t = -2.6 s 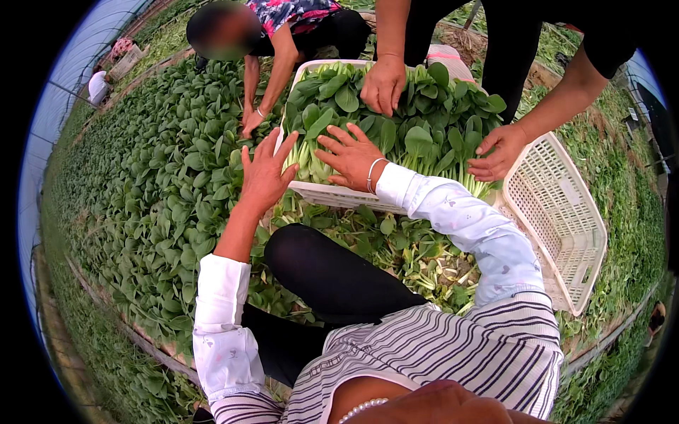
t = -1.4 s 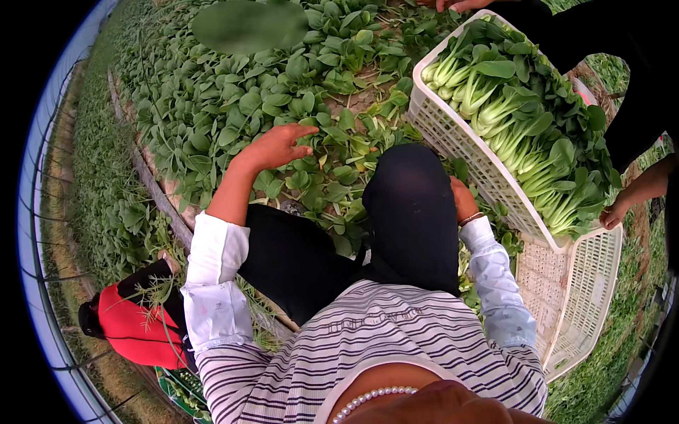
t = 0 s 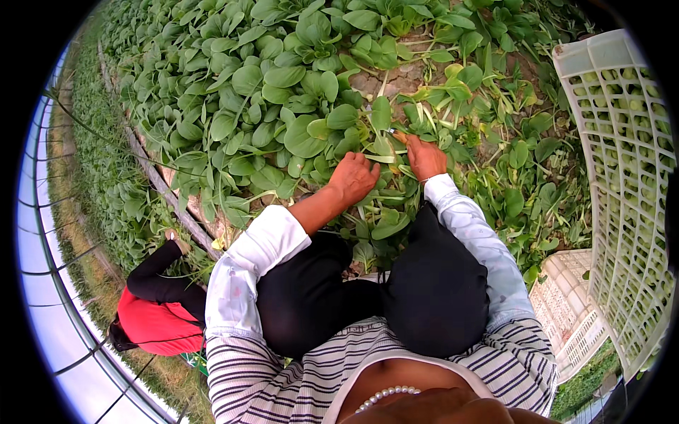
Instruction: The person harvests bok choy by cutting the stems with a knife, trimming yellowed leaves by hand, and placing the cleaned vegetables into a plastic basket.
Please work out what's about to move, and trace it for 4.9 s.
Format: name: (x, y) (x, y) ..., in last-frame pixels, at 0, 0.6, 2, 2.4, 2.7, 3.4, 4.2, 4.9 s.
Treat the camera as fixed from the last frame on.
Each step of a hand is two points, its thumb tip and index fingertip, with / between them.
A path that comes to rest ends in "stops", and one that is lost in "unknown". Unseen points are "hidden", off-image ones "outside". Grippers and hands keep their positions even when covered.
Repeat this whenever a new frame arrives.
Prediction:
curved knife with wooden handle: (395, 134) (411, 127) (404, 161) (427, 123) (400, 129) (373, 127) (387, 148) (399, 110)
bunch of bok choy: (337, 127) (334, 127) (345, 138) (373, 156) (374, 168) (338, 141) (335, 138) (311, 163)
left hand: (363, 180)/(369, 168) (349, 159)/(353, 148) (355, 171)/(355, 152) (370, 194)/(387, 177) (383, 182)/(384, 148) (327, 144)/(335, 130) (331, 156)/(335, 131) (329, 188)/(332, 157)
right hand: (409, 149)/(411, 144) (416, 137)/(423, 135) (396, 168)/(401, 156) (418, 149)/(415, 147) (397, 161)/(396, 152) (376, 146)/(384, 140) (384, 157)/(388, 149) (390, 151)/(389, 132)

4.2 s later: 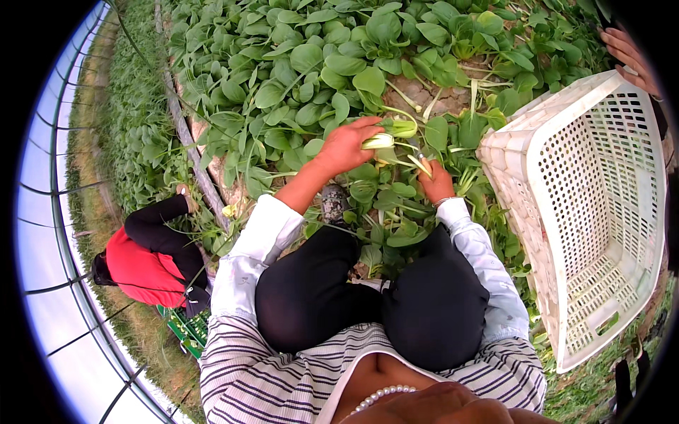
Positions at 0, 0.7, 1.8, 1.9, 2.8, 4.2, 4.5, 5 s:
curved knife with wooden handle: (421, 161) (449, 127) (403, 127) (401, 125) (461, 96) (401, 126) (411, 137) (433, 104)
bunch of bok choy: (377, 138) (352, 156) (367, 134) (366, 133) (397, 160) (362, 143) (369, 152) (369, 183)
left hand: (369, 153)/(380, 131) (366, 182)/(375, 153) (352, 137)/(362, 126) (352, 136)/(360, 125) (384, 175)/(403, 153) (356, 156)/(351, 141) (357, 165)/(359, 138) (355, 196)/(373, 160)
right hand: (416, 169)/(421, 163) (430, 164)/(433, 145) (403, 144)/(410, 138) (403, 146)/(410, 136) (443, 114)/(443, 117) (398, 149)/(400, 133) (412, 154)/(415, 149) (423, 130)/(424, 131)

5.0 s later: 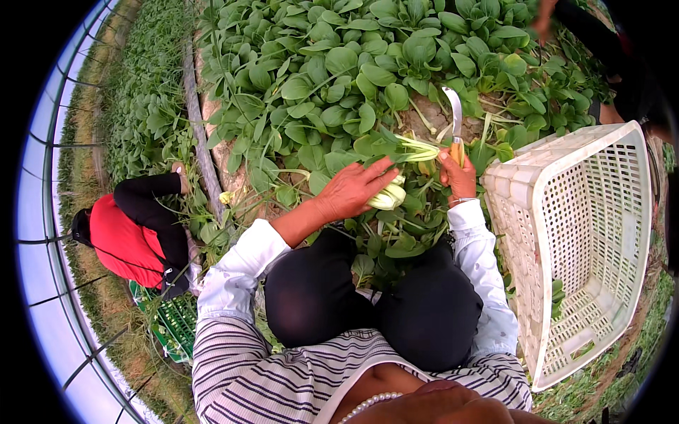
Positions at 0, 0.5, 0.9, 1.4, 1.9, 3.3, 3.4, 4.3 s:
curved knife with wooden handle: (457, 129) (438, 138) (433, 108) (428, 203) (422, 207) (437, 149) (434, 140) (414, 145)
bunch of bok choy: (386, 191) (380, 179) (372, 186) (342, 150) (384, 225) (390, 199) (393, 197) (398, 153)
left hand: (369, 201)/(395, 169) (368, 186)/(387, 156) (368, 188)/(383, 166) (340, 150)/(347, 126) (372, 230)/(385, 218) (375, 206)/(398, 178) (376, 204)/(402, 175) (379, 158)/(393, 136)
right hand: (444, 151)/(443, 152) (430, 160)/(431, 156) (421, 128)/(430, 124) (426, 219)/(432, 213) (427, 219)/(427, 205) (431, 170)/(428, 173) (425, 160)/(422, 162) (405, 164)/(416, 159)

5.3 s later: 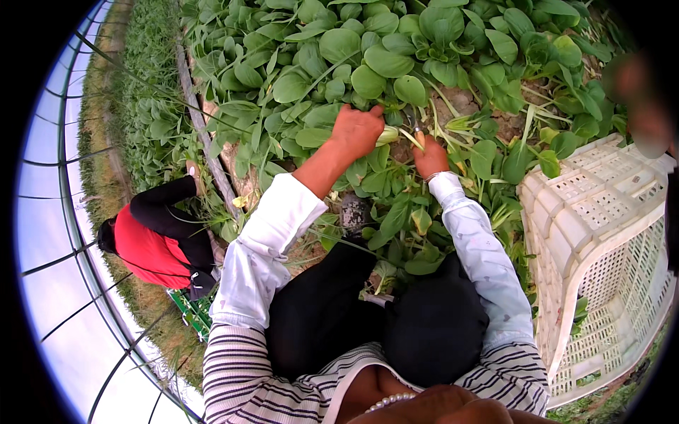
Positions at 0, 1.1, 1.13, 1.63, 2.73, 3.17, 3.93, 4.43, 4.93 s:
curved knife with wooden handle: (417, 127) (409, 156) (417, 167) (443, 197) (443, 197) (443, 197) (443, 197) hidden hidden
bunch of bok choy: (382, 136) (361, 138) (362, 144) (344, 232) (366, 336) (287, 299) (274, 376) (332, 376) (503, 328)
left hand: (364, 134)/(370, 125) (347, 139)/(352, 129) (348, 143)/(355, 130) (326, 236)/(355, 216) (336, 337)/(371, 325) (277, 323)/(283, 296) (235, 368)/(227, 314) (290, 410)/(272, 364) (490, 339)/(548, 145)
right hand: (412, 147)/(421, 143) (412, 172)/(420, 162) (415, 177)/(424, 167) (398, 188)/(388, 143) unknown

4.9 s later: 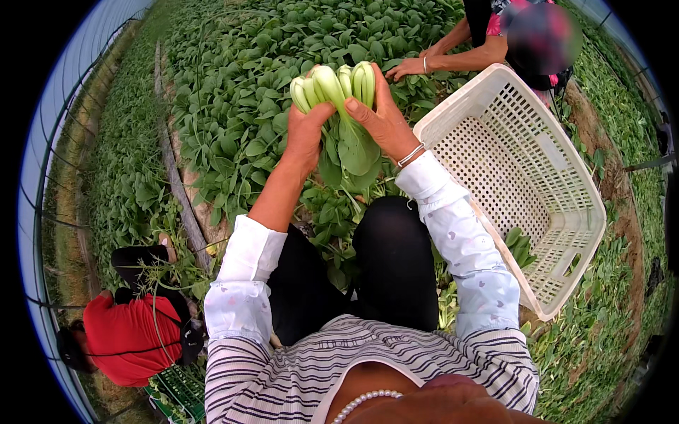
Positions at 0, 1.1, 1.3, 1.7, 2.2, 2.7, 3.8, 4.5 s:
curved knife with wooden handle: hidden hidden hidden hidden hidden hidden (346, 192) (336, 151)
bunch of bok choy: (339, 106) (491, 131) hidden hidden hidden hidden hidden hidden
left hand: (336, 106)/(327, 77) (334, 151)/(333, 128) (318, 150)/(317, 130) (330, 184)/(331, 173) (326, 216)/(329, 203) (329, 193)/(328, 185) (323, 206)/(318, 204) (328, 189)/(326, 179)
right hand: (351, 101)/(379, 67) (482, 135)/(501, 138) (487, 143)/(502, 142) (504, 108)/(508, 101) (367, 203)/(367, 199) (369, 200)/(370, 195) (358, 204)/(348, 191) (342, 170)/(344, 172)

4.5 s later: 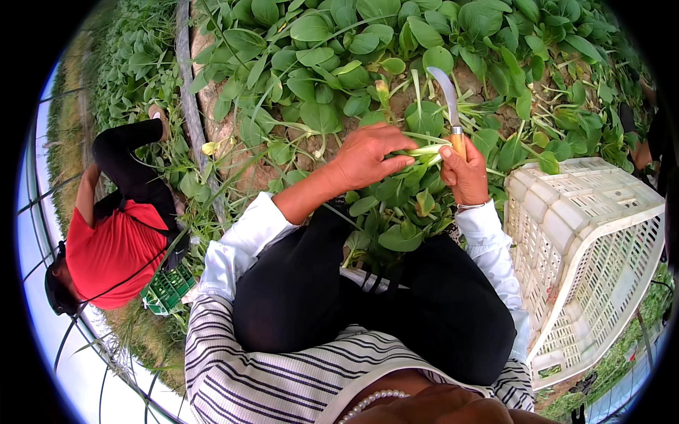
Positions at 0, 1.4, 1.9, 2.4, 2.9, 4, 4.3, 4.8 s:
curved knife with wooden handle: (454, 119) (462, 108) (449, 106) (430, 87) (416, 88) (479, 117) (473, 86) (461, 86)
bunch of bok choy: (418, 155) (400, 140) (407, 141) (385, 62) (380, 66) (454, 116) (449, 68) (422, 57)
left hand: (409, 164)/(412, 145) (369, 156)/(389, 137) (393, 153)/(407, 125) (372, 67)/(377, 62) (361, 70)/(369, 63) (428, 127)/(446, 106) (431, 56)/(439, 56) (400, 58)/(410, 50)
right hand: (444, 146)/(441, 143) (459, 127)/(448, 130) (435, 134)/(436, 138) (423, 99)/(434, 101) (402, 104)/(408, 105) (471, 128)/(465, 130) (464, 96)/(461, 104) (452, 88)/(455, 95)

